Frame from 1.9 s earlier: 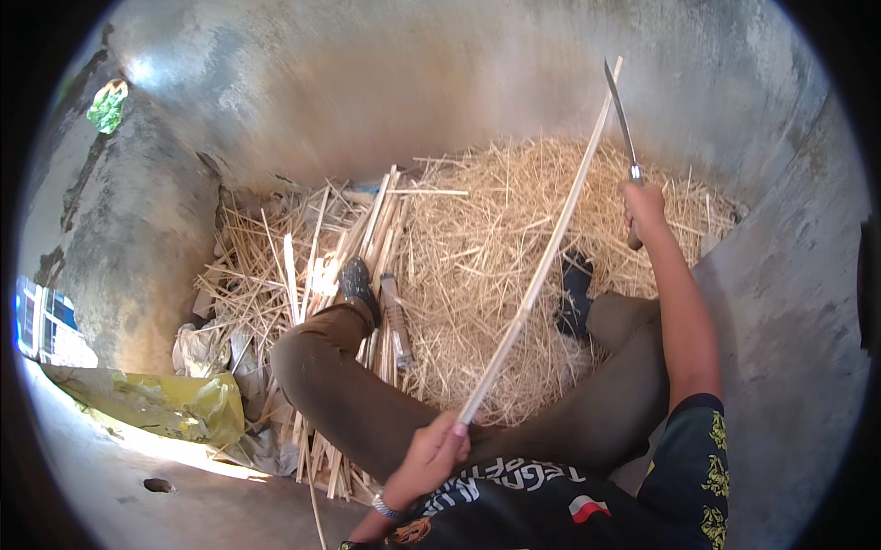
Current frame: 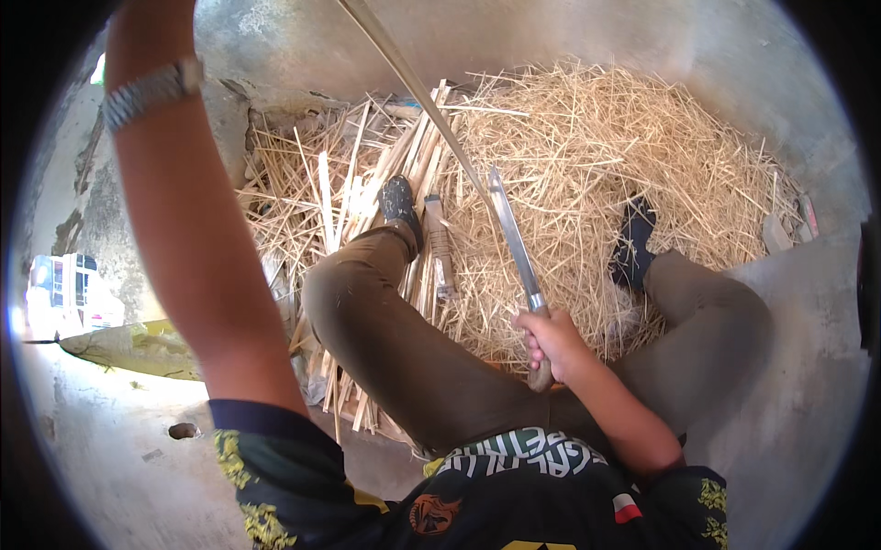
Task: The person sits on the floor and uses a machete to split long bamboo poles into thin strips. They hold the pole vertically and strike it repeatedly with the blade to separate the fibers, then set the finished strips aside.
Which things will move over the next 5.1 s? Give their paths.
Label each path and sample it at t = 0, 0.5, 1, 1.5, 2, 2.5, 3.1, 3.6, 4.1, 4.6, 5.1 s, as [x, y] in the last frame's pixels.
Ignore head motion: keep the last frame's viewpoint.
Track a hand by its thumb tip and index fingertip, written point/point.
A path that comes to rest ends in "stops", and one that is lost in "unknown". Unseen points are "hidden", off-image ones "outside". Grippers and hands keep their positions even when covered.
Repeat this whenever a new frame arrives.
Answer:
machete: [522, 264] [538, 274] [544, 218] [514, 203] [505, 223] [503, 235] [504, 226] [524, 229] [513, 249] [512, 243] [495, 249]
long bamboo strip: hidden hidden [358, 82] [287, 106] [344, 125] [365, 121] [362, 139] [360, 141] [368, 139] [369, 134] [379, 143]
right hand: [515, 320]/[530, 327] [522, 331]/[533, 340] [507, 289]/[516, 302] [506, 292]/[519, 311] [512, 291]/[519, 308] [507, 291]/[518, 305] [511, 286]/[519, 302] [520, 283]/[527, 300] [514, 299]/[519, 310] stops

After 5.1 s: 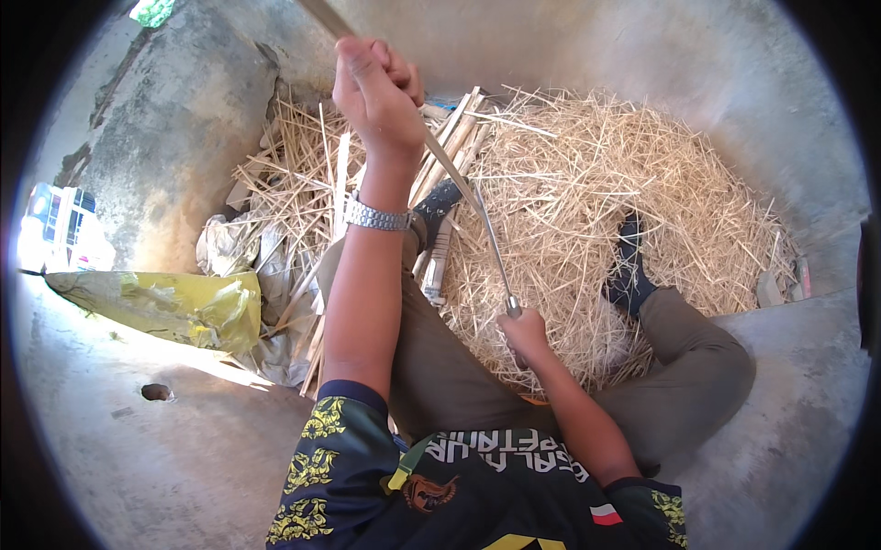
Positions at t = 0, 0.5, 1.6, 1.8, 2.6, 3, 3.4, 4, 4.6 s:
machete: [498, 261] [557, 235] [558, 227] [508, 272] [522, 292] [542, 249] [544, 240] [539, 240] [566, 235]
long bamboo strip: [427, 136] [416, 136] [411, 142] [425, 151] [421, 146] [409, 145] [403, 138] [404, 133] [393, 133]
left hand: [333, 38]/[383, 59] [330, 41]/[384, 61] [319, 48]/[375, 80] [330, 45]/[386, 76] [336, 33]/[388, 83] [319, 40]/[374, 83] [299, 47]/[358, 83] [297, 48]/[356, 65] [289, 63]/[348, 73]
right hand: [506, 313]/[511, 328] [513, 302]/[518, 319] [526, 292]/[531, 310] [514, 316]/[520, 327] [518, 321]/[522, 329] [514, 308]/[520, 312] [524, 297]/[527, 304] [517, 294]/[520, 304] [536, 293]/[538, 301]

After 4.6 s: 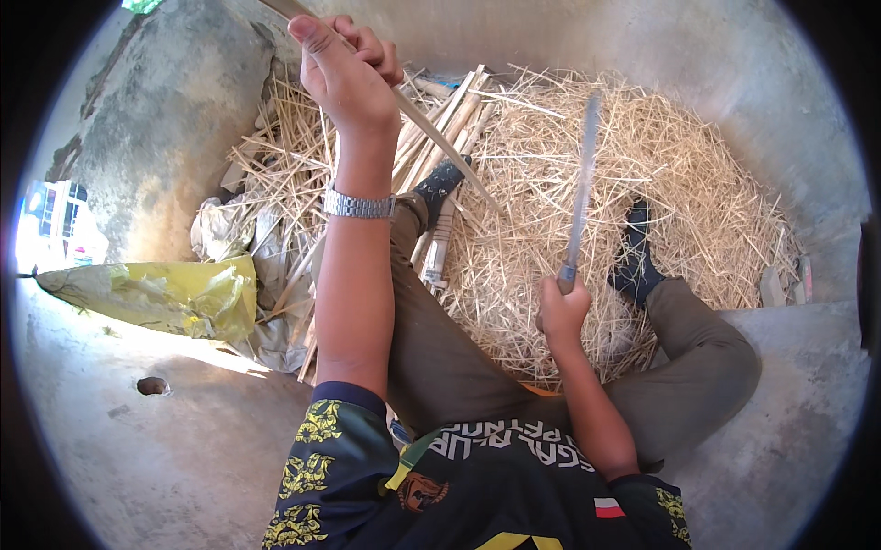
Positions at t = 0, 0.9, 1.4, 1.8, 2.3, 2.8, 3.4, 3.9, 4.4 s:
machete: [578, 220] [517, 254] [522, 249] [543, 208] [513, 256] [585, 231] [535, 235] [519, 253] [538, 240]
long bamboo strip: [403, 104] [397, 101] [403, 113] [397, 104] [401, 91] [406, 104] [404, 100] [409, 99] [422, 108]
left hand: [287, 26]/[353, 40] [280, 25]/[344, 44] [273, 37]/[325, 57] [272, 31]/[337, 50] [284, 20]/[348, 44] [283, 20]/[349, 42] [281, 23]/[351, 41] [296, 8]/[351, 41] [307, 1]/[365, 39]
right hand: [545, 278]/[547, 287] [509, 304]/[519, 306] [514, 297]/[518, 308] [527, 281]/[530, 285] [509, 298]/[515, 305] [537, 281]/[535, 288] [520, 282]/[525, 292] [516, 299]/[523, 303] [520, 290]/[524, 299]

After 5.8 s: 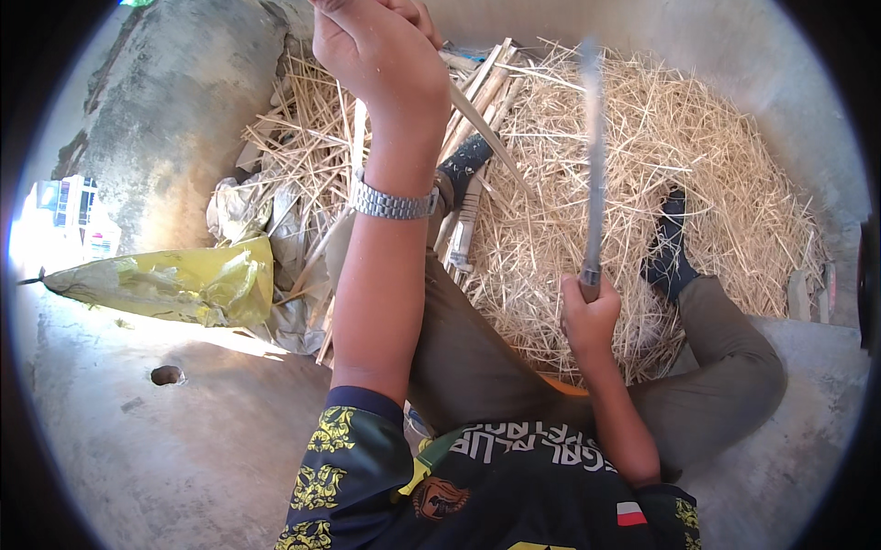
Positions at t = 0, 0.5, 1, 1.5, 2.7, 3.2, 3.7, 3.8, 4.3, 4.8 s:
machete: [595, 206] [587, 214] [572, 229] [562, 231] [645, 213] [580, 214] [584, 220] [540, 232] [614, 211] [555, 242]
long bamboo strip: [458, 99] [468, 67] [459, 68] [434, 67] [436, 82] [452, 84] [454, 87] [456, 92] [453, 100] [467, 74]
left hand: outside/[385, 16] outside/[407, 3] outside/[394, 16] outside/[362, 23] outside/[355, 24] outside/[364, 24] outside/[364, 38] outside/[365, 34] outside/[376, 31] outside/[435, 11]
right hand: [566, 276]/[568, 289] [572, 277]/[576, 291] [556, 280]/[562, 296] [545, 286]/[553, 301] [572, 276]/[572, 288] [548, 284]/[551, 299] [557, 278]/[558, 288] [545, 288]/[550, 297] [570, 279]/[581, 291] [547, 291]/[557, 299]

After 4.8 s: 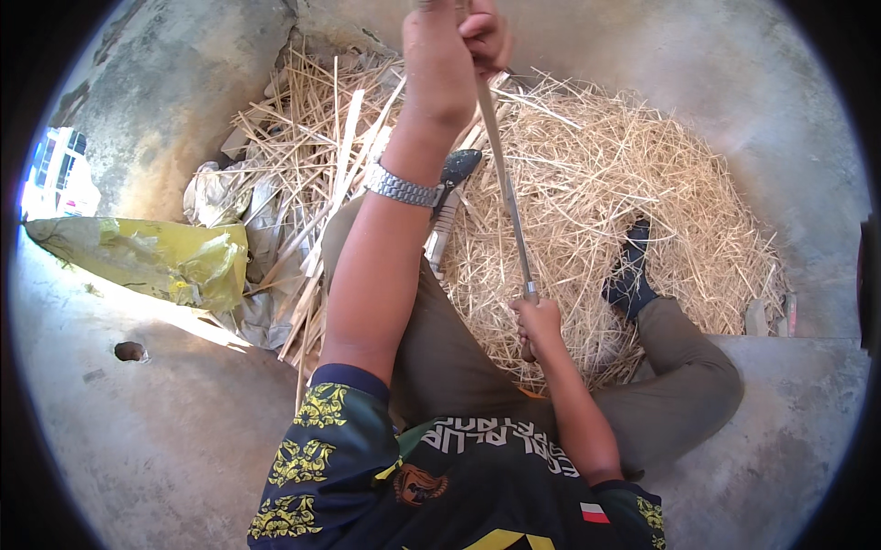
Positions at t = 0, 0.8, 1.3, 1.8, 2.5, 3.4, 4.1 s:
machete: [523, 258] [557, 237] [568, 232] [579, 234] [512, 259] [543, 247] [522, 240]
long bamboo strip: [485, 96] [457, 104] [449, 102] [429, 88] [456, 89] [468, 98] [463, 100]
left hand: outside/[468, 38] outside/[400, 38] outside/[382, 38] outside/[369, 26] outside/[403, 32] outside/[425, 22] outside/[427, 24]
right hand: [513, 304]/[522, 311] [529, 295]/[533, 310] [534, 297]/[536, 311] [527, 293]/[530, 303] [506, 305]/[513, 317] [526, 311]/[538, 318] [511, 328]/[525, 329]

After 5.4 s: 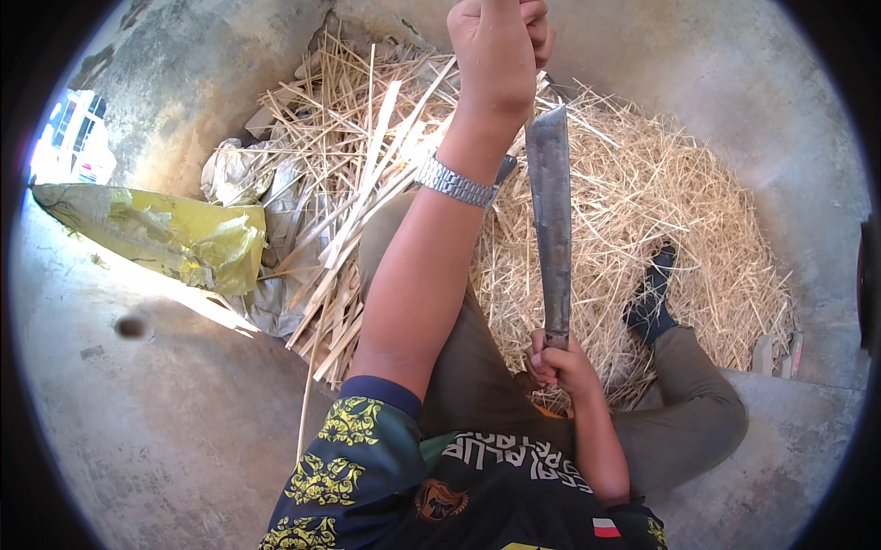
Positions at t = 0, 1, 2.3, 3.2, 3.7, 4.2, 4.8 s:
machete: [553, 247] [534, 254] [595, 241] [545, 269] [575, 261] [538, 263] [542, 263]
long bamboo strip: [531, 110] hidden [506, 111] [532, 122] [518, 109] [515, 111] [525, 102]
left hand: outside/[507, 29] outside/[491, 20] outside/[465, 16] outside/[483, 20] outside/[465, 17] outside/[457, 16] outside/[477, 17]
right hand: [535, 358]/[549, 358] [532, 370]/[544, 367] [549, 335]/[557, 341] [542, 314]/[543, 326] [546, 309]/[551, 319] [534, 320]/[539, 333] [538, 320]/[541, 331]

